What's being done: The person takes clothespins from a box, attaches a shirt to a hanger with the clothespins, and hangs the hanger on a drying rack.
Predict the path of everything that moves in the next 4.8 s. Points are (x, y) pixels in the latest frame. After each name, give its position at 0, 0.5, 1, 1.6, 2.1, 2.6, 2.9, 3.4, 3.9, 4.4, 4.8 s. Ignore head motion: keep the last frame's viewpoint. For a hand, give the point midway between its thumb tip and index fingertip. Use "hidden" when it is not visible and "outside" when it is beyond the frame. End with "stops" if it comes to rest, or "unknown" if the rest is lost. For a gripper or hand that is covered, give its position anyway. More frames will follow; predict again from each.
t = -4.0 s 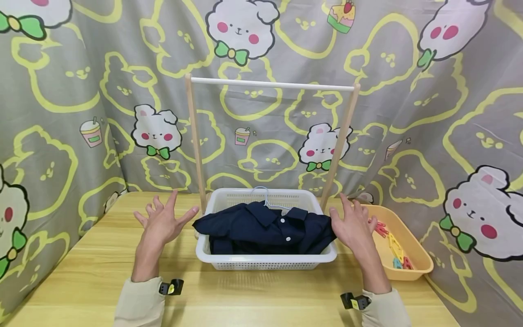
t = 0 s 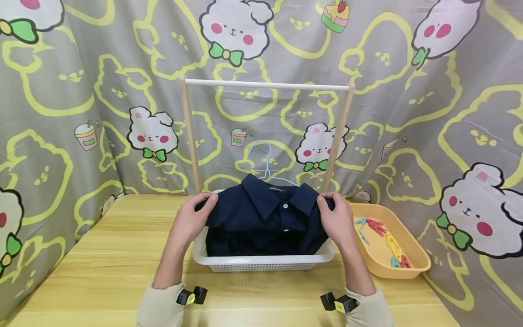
left hand: (215, 196) (212, 196) (204, 199) (204, 199) (205, 197) (210, 207) (216, 205) (216, 205) (211, 203) (206, 203) (203, 203)

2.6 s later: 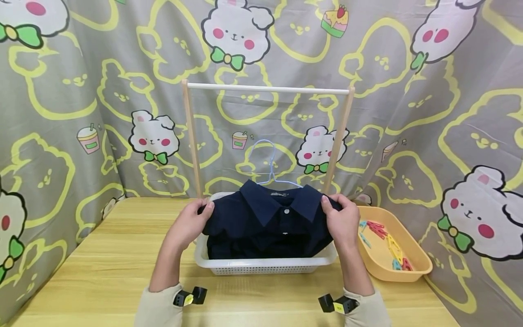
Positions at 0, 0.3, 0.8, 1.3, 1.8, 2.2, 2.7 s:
right hand: (325, 199) (328, 199) (328, 200) (325, 201) (321, 200) (320, 197) (329, 189)

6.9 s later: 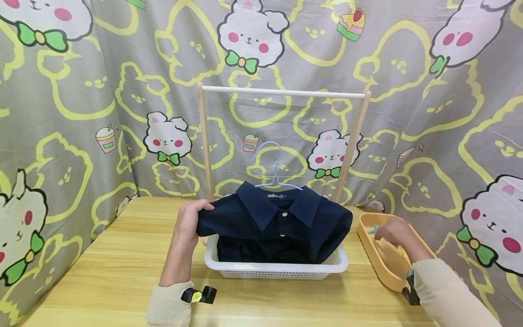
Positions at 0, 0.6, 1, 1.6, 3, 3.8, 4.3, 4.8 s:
turquoise clothespin: (373, 231) (373, 220) (366, 211) (354, 197) (320, 175) (295, 175) (286, 175) (276, 177)
right hand: (386, 240) (380, 230) unknown

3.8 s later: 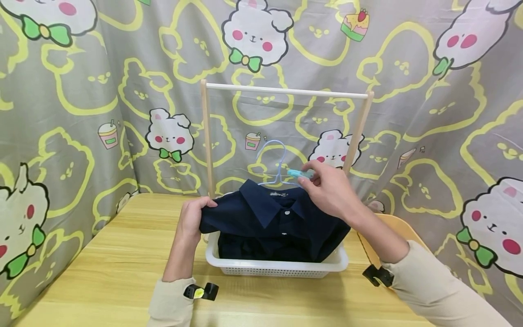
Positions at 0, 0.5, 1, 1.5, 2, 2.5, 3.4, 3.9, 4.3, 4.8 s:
turquoise clothespin: (298, 174) (289, 174) (279, 176) (267, 179) (251, 176) (245, 183) (240, 191) stops
right hand: (301, 176) (292, 174) (284, 175) (270, 170) (252, 169) (245, 177) (238, 184) (238, 185) (239, 186) (233, 187)

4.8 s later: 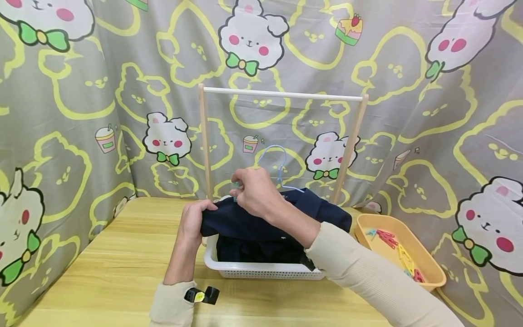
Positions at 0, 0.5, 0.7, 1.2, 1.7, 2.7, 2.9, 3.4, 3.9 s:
right hand: (231, 189) (229, 188) (228, 187) (231, 182) (247, 178) (298, 169) (308, 170) (335, 177) (355, 190)

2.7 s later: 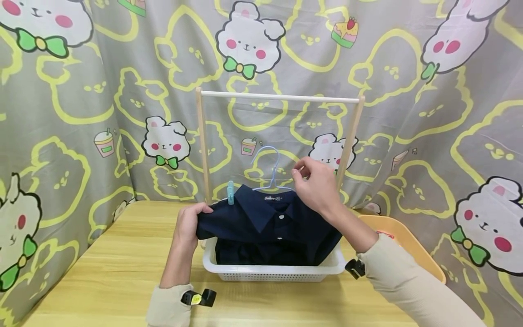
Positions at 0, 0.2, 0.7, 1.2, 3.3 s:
right hand: (295, 171) (306, 171) (332, 178) (353, 191) unknown

